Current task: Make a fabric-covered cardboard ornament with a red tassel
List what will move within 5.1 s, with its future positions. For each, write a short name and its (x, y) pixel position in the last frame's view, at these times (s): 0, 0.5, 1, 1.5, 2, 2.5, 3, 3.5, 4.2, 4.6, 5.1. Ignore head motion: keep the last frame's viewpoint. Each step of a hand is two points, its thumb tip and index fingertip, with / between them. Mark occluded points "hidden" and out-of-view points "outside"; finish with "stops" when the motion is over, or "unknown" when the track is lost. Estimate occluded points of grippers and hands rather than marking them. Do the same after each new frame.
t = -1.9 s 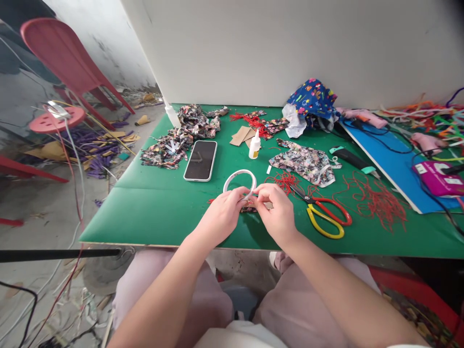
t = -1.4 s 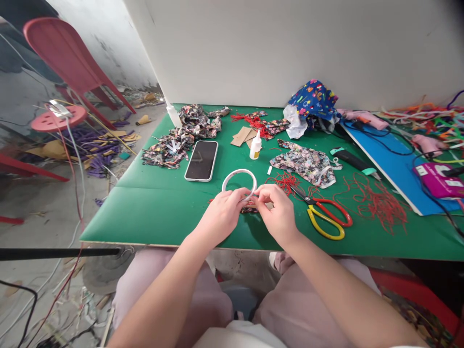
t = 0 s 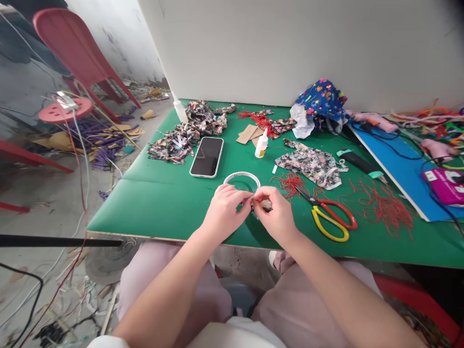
white tape roll: (241, 185) (242, 185) (242, 185) (242, 186) (247, 158) (248, 165) (246, 169) (247, 168) (246, 164) (241, 169) (240, 169)
left hand: (250, 199)/(252, 200) (250, 199)/(254, 200) (248, 200)/(253, 201) (247, 199)/(252, 199) (253, 171)/(261, 171) (253, 178)/(258, 180) (255, 177)/(257, 179) (252, 171)/(254, 173) (246, 169)/(250, 170) (249, 172)/(253, 172) (247, 171)/(247, 175)
right hand: (257, 201)/(256, 197) (257, 202)/(254, 197) (257, 202)/(253, 198) (256, 200)/(252, 197) (263, 172)/(263, 163) (260, 178)/(261, 169) (259, 179)/(255, 176) (261, 170)/(269, 155) (296, 151)/(315, 140) (269, 165)/(278, 157) (265, 160)/(266, 147)

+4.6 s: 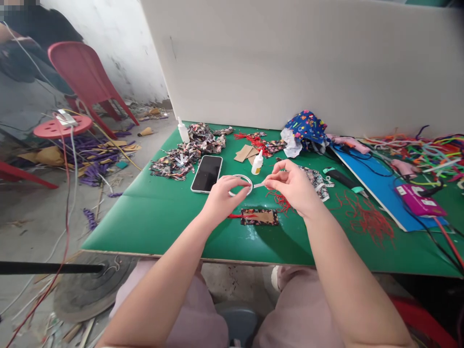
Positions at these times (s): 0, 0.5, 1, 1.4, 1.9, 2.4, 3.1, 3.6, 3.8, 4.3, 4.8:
short strip of white tape: (259, 185) (253, 180) (254, 182) (253, 194) (244, 214) stops
left hand: (248, 188)/(252, 188) (246, 187)/(246, 190) (248, 187)/(247, 189) (242, 215)/(243, 209) (237, 216)/(236, 218) (237, 215)/(235, 218) (236, 215)/(235, 218) (236, 215)/(235, 219) (236, 215)/(235, 219) (238, 217)/(235, 217) (247, 229)/(244, 222)
right hand: (266, 182)/(273, 175) (263, 177)/(263, 167) (260, 180)/(256, 184) (257, 189)/(257, 194) (245, 206)/(246, 211) (243, 210)/(246, 215) stops

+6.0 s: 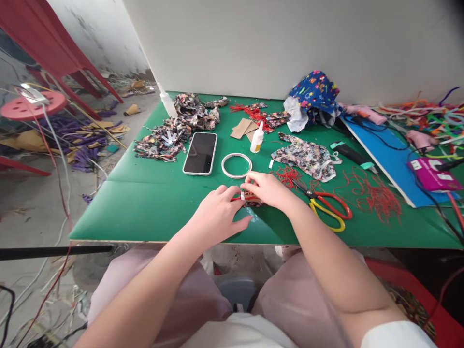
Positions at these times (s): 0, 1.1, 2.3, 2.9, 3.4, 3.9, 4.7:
left hand: (250, 216)/(246, 203) (246, 215)/(246, 208) (238, 216)/(246, 208) (239, 216)/(245, 209) (240, 216)/(244, 210) (239, 215)/(245, 209) (241, 220)/(246, 207)
right hand: (243, 186)/(248, 190) (255, 196)/(245, 197) (247, 196)/(246, 199) (246, 195)/(245, 198) (245, 196)/(246, 198) (247, 196)/(246, 199) (254, 190)/(248, 191)

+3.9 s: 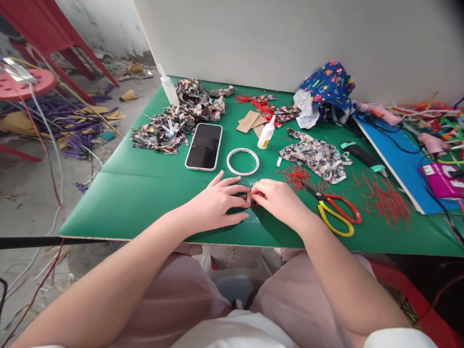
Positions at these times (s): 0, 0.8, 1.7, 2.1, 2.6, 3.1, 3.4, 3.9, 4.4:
left hand: (246, 216)/(250, 209) (247, 221)/(252, 207) (246, 222)/(251, 209) (249, 222)/(255, 204) (249, 225)/(253, 208) (252, 229)/(253, 218) (254, 234)/(259, 222) stops
right hand: (253, 195)/(252, 199) (261, 190)/(254, 190) (254, 200)/(254, 200) (256, 196)/(253, 199) (255, 198)/(254, 198) stops

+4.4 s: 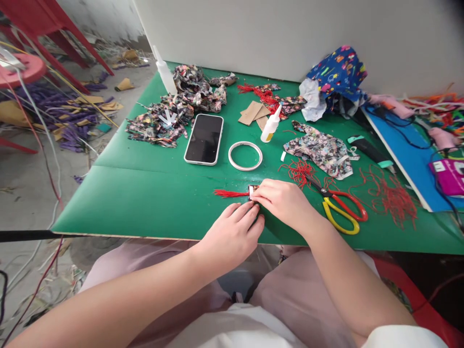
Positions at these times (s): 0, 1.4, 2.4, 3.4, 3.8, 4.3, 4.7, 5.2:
scissors with red and yellow handles: (336, 204) (336, 204) (332, 204) (329, 188) (268, 137) (225, 143) (228, 143) (210, 139)
small bunch of red thread scraps: (301, 172) (301, 172) (301, 172) (301, 172) (334, 178) (377, 186) (383, 193) (389, 200)
left hand: (258, 233)/(262, 219) (257, 233)/(263, 218) (243, 191)/(240, 192) (311, 204)/(298, 185) (270, 152)/(267, 147) (222, 143)/(227, 141) (225, 146)/(231, 143) (208, 143)/(218, 139)
right hand: (255, 195)/(253, 198) (255, 194)/(255, 198) (343, 214)/(336, 203) (334, 192)/(329, 187) (310, 168)/(300, 160) (329, 188)/(326, 176) (379, 184)/(372, 178) (272, 170)/(269, 158)

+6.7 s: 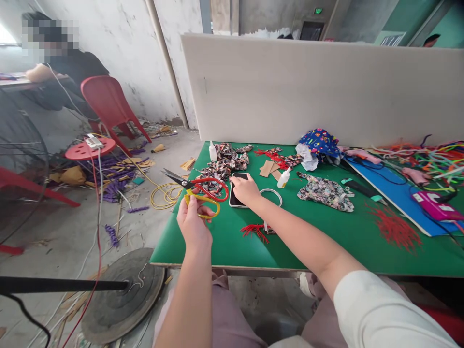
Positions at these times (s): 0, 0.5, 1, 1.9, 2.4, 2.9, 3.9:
scissors with red and yellow handles: (197, 193) (245, 194) (357, 216) (321, 197) (346, 199) (349, 206) (343, 200)
left hand: (196, 196)/(199, 192) (248, 197)/(247, 190) (259, 186)/(245, 176) (253, 185)/(236, 168) (326, 214)/(319, 201) (315, 193)/(314, 194) (321, 201)/(317, 201)
right hand: (235, 184)/(228, 178) (251, 201)/(247, 193) (347, 212)/(343, 208) (328, 203)/(324, 199) (341, 199)/(339, 195) (351, 211)/(358, 207) (339, 204)/(344, 200)

